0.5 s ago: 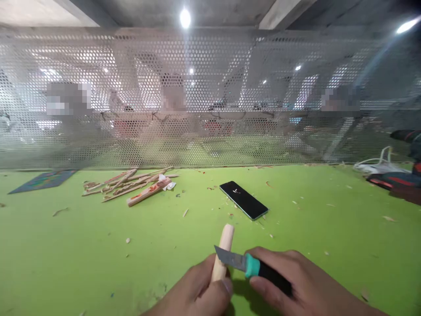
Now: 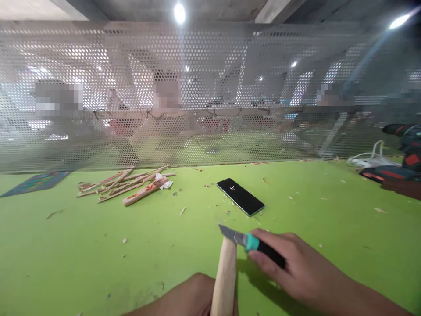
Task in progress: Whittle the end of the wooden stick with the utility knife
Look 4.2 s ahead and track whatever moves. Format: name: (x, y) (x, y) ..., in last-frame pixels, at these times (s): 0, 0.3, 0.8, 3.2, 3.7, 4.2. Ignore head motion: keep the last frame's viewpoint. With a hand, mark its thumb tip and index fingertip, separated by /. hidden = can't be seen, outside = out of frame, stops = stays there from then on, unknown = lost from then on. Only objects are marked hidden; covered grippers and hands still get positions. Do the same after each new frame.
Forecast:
pale wooden stick: (225, 279) (219, 263) hidden hidden (221, 267) (223, 276)
teal and black utility knife: (253, 243) (257, 242) (254, 239) (246, 266) (248, 279) (258, 219)
left hand: outside (241, 298)/(218, 309) unknown
right hand: (245, 256)/(253, 264) (246, 251)/(255, 260) (247, 244)/(255, 254) (238, 289)/(256, 285) (240, 295)/(259, 289) (251, 227)/(258, 241)

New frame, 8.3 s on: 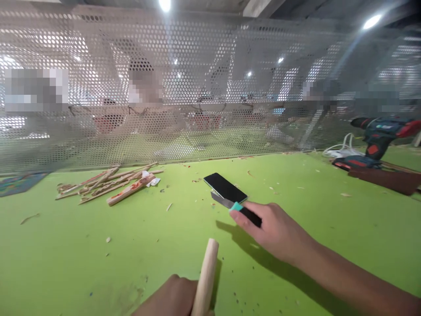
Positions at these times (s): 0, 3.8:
teal and black utility knife: (239, 209) (221, 230)
right hand: (230, 211)/(245, 227) (212, 243)/(220, 247)

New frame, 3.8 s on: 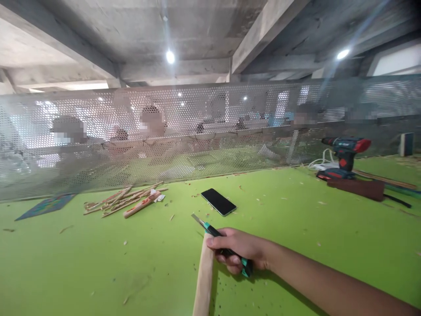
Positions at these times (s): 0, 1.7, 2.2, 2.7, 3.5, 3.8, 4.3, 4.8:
pale wooden stick: (205, 279) (202, 300) (203, 292) (200, 279) (201, 284) (202, 283) (201, 290) (203, 291)
right hand: (207, 244)/(214, 247) (205, 242)/(216, 248) (204, 242)/(214, 249) (204, 241)/(214, 249) (209, 223)/(220, 260) stops

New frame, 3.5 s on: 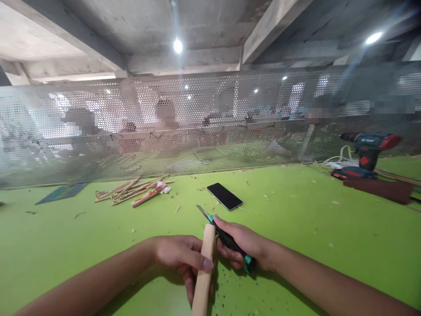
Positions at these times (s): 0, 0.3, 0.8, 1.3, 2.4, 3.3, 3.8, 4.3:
pale wooden stick: (204, 274) (205, 274) (205, 280) (206, 281) (210, 254) (207, 251) (205, 253) (209, 254)
teal and black utility knife: (219, 231) (219, 231) (220, 231) (221, 233) (226, 229) (232, 224) (230, 250) (237, 213)
left hand: (209, 267)/(209, 279) (210, 266)/(210, 276) (213, 266)/(217, 270) (214, 268)/(217, 273) (209, 254)/(220, 254) (212, 260)/(218, 245) (214, 258)/(217, 250) (222, 269)/(216, 259)
right hand: (214, 216)/(223, 253) (213, 216)/(222, 252) (213, 217)/(222, 252) (213, 217)/(223, 252) (220, 219)/(219, 241) (227, 235)/(230, 236) (224, 263)/(236, 261) (230, 221)/(242, 231)

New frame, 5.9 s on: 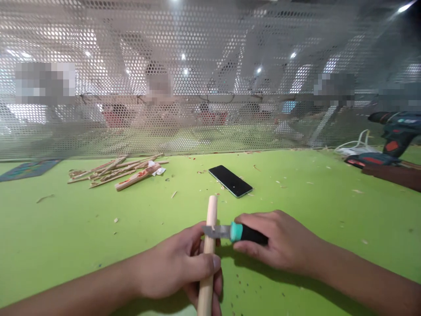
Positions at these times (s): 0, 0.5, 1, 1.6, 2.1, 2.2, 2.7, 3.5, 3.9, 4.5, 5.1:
pale wooden stick: (209, 255) (211, 256) (211, 256) (211, 255) (210, 255) (217, 258) (207, 255) (209, 260) (207, 258) (206, 255) (203, 253)
teal and black utility knife: (239, 232) (242, 222) (244, 208) (240, 232) (239, 221) (245, 201) (243, 215) (244, 214) (245, 211) (238, 237) (237, 230)
left hand: (233, 272)/(222, 257) (233, 265)/(224, 247) (233, 272)/(218, 254) (234, 269)/(224, 251) (234, 277)/(221, 255) (237, 295)/(221, 267) (233, 273)/(223, 250) (237, 284)/(227, 257) (235, 276)/(224, 252) (230, 262)/(218, 243) (230, 253)/(220, 247)
right hand: (234, 234)/(247, 239) (233, 237)/(247, 239) (237, 213)/(248, 221) (232, 252)/(249, 250) (234, 224)/(247, 233) (238, 209)/(248, 218) (234, 226)/(247, 232) (235, 224)/(247, 229) (237, 220)/(245, 225) (231, 252)/(249, 250) (229, 247)/(248, 247)

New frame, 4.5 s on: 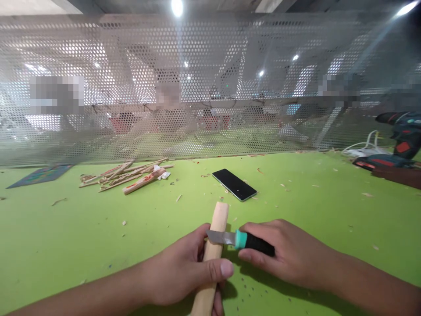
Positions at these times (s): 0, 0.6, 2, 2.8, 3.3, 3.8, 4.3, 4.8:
pale wooden stick: (212, 258) (209, 257) (207, 254) (207, 253) (203, 253) (203, 262) (208, 246) (208, 242)
teal and black utility knife: (243, 241) (242, 234) (255, 193) (256, 194) (247, 216) (248, 215) (242, 236) (254, 202)
left hand: (236, 265)/(223, 247) (235, 257)/(225, 251) (224, 262)/(220, 255) (225, 267)/(220, 258) (226, 247)/(223, 242) (220, 233)/(226, 234) (227, 242)/(227, 245) (223, 239)/(220, 255)
right hand: (236, 255)/(254, 255) (234, 250)/(254, 251) (247, 201)/(255, 211) (247, 203)/(257, 215) (241, 223)/(256, 234) (240, 222)/(253, 232) (235, 251)/(254, 254) (245, 209)/(255, 221)

